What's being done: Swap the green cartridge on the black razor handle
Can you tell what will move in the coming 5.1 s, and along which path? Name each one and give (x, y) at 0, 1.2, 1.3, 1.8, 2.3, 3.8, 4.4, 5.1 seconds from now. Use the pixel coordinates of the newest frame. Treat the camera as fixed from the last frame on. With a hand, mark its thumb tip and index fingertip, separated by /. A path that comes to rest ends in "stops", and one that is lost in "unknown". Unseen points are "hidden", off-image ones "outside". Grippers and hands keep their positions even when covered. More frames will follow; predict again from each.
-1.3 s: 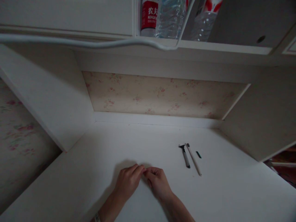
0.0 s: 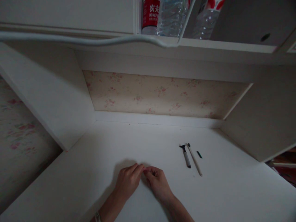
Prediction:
left hand: (141, 169)/(145, 169) (141, 169)/(143, 166) (141, 169)/(143, 166) (142, 170)/(144, 168) (142, 170)/(144, 167) (143, 169)/(144, 167) (142, 166)/(145, 166) (142, 162)/(144, 170)
right hand: (144, 170)/(142, 175) (144, 168)/(141, 172) (144, 168)/(141, 173) (144, 169)/(143, 177) (145, 169)/(143, 174) (146, 167)/(142, 173) (145, 170)/(142, 164) (145, 171)/(140, 170)

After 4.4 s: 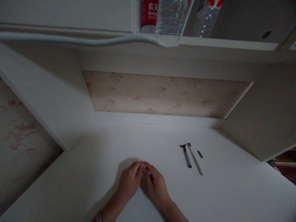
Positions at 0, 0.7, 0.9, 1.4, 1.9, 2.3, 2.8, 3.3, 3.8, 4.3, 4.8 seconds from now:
left hand: (142, 165)/(146, 166) (142, 162)/(144, 170) (143, 163)/(144, 171) (142, 167)/(145, 169) (143, 168)/(145, 168) (144, 169)/(146, 167) (140, 171)/(145, 167) stops
right hand: (146, 170)/(142, 164) (145, 171)/(140, 170) (146, 168)/(141, 169) (146, 169)/(142, 173) (147, 169)/(143, 174) (148, 171)/(143, 173) (147, 167)/(144, 171) (147, 167)/(144, 171) (147, 167)/(144, 171) (147, 167)/(144, 170) (150, 165)/(147, 169)

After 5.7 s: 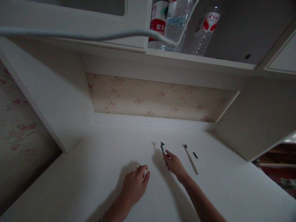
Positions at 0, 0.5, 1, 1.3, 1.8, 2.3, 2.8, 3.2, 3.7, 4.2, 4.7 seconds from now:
gray-handled razor with dark head: (165, 155) (144, 156) (134, 151) (118, 143) (115, 141) stops
white toothbrush with dark bristles: (191, 160) (191, 160) (191, 160) (190, 158) (169, 153) (125, 144) (121, 143) stops
left hand: (147, 173)/(149, 170) (144, 172)/(144, 169) (133, 161)/(132, 164) (118, 150)/(116, 153) (115, 148)/(113, 150) stops
right hand: (165, 155)/(164, 151) (144, 158)/(143, 159) (156, 156)/(156, 160) (187, 156)/(189, 156) (169, 155)/(166, 150) (124, 145)/(125, 144) (122, 147)/(122, 145) (122, 147)/(121, 144) (122, 146)/(121, 143) (126, 143)/(124, 139) (194, 150)/(185, 142)

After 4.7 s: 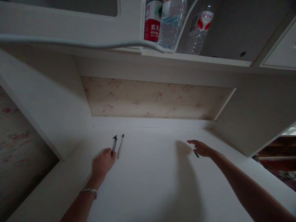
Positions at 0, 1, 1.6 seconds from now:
small green razor cartridge: (197, 154) (164, 144) (126, 142)
right hand: (195, 149)/(185, 142) (166, 148)/(163, 142) (125, 145)/(127, 142)

